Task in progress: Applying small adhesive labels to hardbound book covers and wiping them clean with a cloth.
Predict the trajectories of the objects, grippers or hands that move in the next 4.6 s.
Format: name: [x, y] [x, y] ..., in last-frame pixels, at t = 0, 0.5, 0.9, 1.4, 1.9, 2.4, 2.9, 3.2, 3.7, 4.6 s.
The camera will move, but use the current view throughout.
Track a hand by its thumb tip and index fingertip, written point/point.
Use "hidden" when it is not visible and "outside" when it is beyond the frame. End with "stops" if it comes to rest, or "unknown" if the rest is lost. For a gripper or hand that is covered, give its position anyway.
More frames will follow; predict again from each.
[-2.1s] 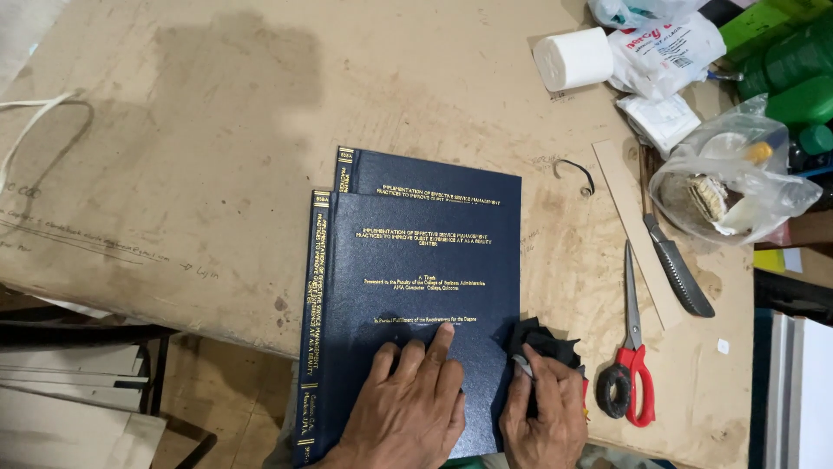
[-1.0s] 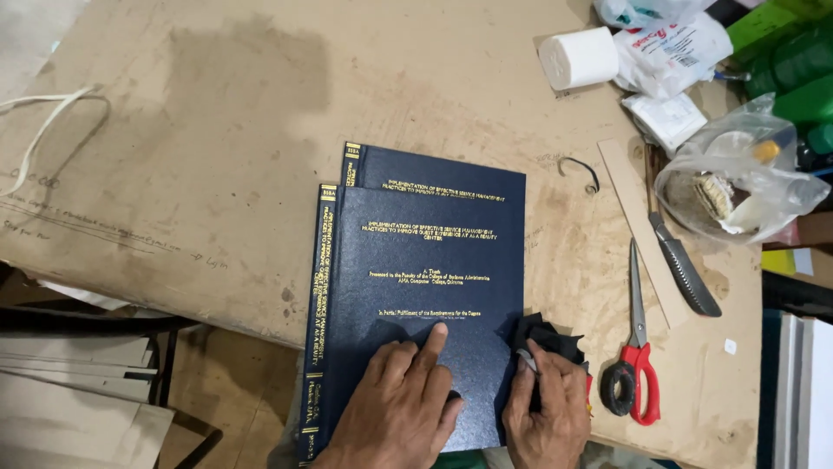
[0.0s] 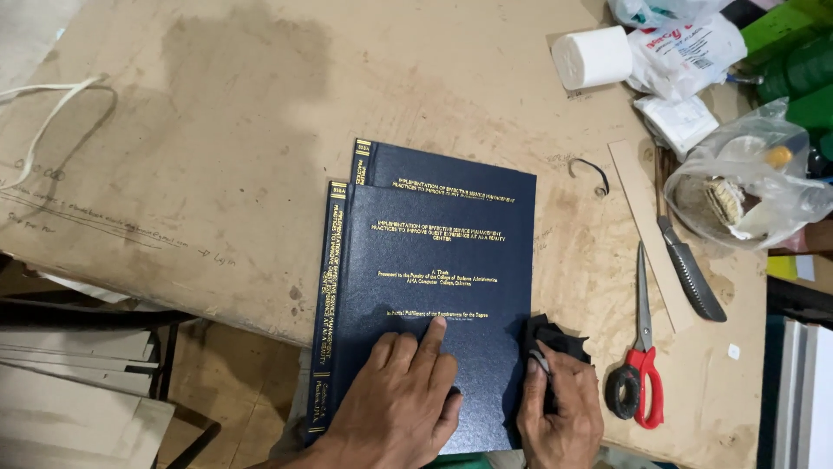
left hand: [458, 401]/[440, 376] [445, 413]/[425, 394] [450, 406]/[427, 390] [454, 401]/[433, 384] [455, 404]/[436, 371] [460, 396]/[438, 379] [464, 397]/[445, 377] [465, 393]/[445, 377] [468, 393]/[450, 373] [471, 411]/[442, 377]

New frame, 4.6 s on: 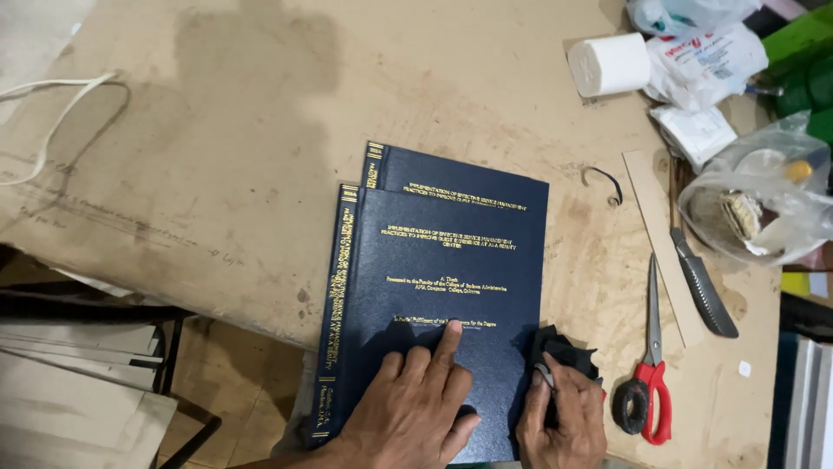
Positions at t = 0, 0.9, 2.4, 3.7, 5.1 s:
left hand: [476, 420]/[448, 384] [454, 430]/[428, 391] [440, 403]/[413, 387] [406, 389]/[379, 375] [399, 391]/[358, 388]
right hand: [546, 373]/[547, 354] [543, 371]/[546, 354] [543, 373]/[545, 356] [545, 378]/[548, 358] [563, 363]/[561, 343]

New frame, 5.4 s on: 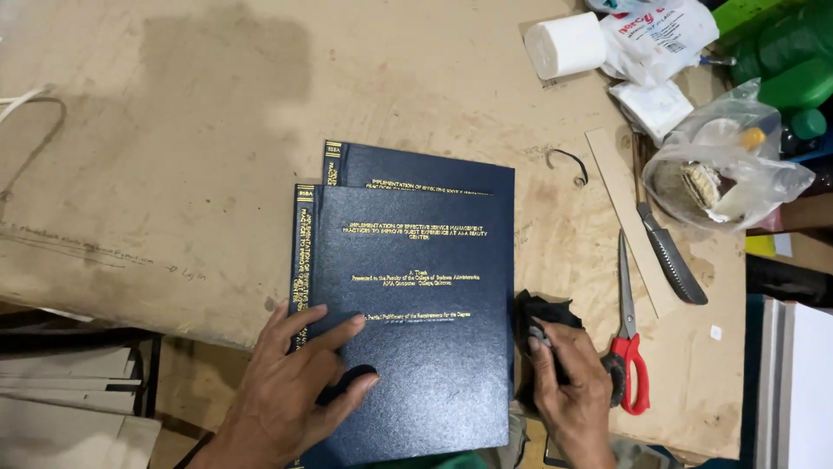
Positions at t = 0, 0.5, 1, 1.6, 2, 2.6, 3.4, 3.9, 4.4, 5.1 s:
black wiping cloth: [545, 326] [486, 327] [408, 308] [397, 309] [443, 309] [451, 310] [445, 312] [433, 315] [431, 316] [487, 320]
left hand: [372, 384]/[335, 387] [378, 381]/[335, 370] [376, 383]/[339, 349] [373, 386]/[333, 364] [379, 383]/[335, 366] [396, 378]/[372, 370] [388, 386]/[369, 366] [389, 382]/[366, 366] [390, 386]/[368, 366] [388, 392]/[363, 374]
right hand: [535, 345]/[533, 322] [488, 353]/[477, 326] [389, 347]/[373, 317] [388, 343]/[368, 334] [432, 345]/[410, 316] [453, 326]/[435, 317] [425, 334]/[410, 322] [416, 330]/[404, 319] [410, 325]/[405, 325] [468, 314]/[458, 300]

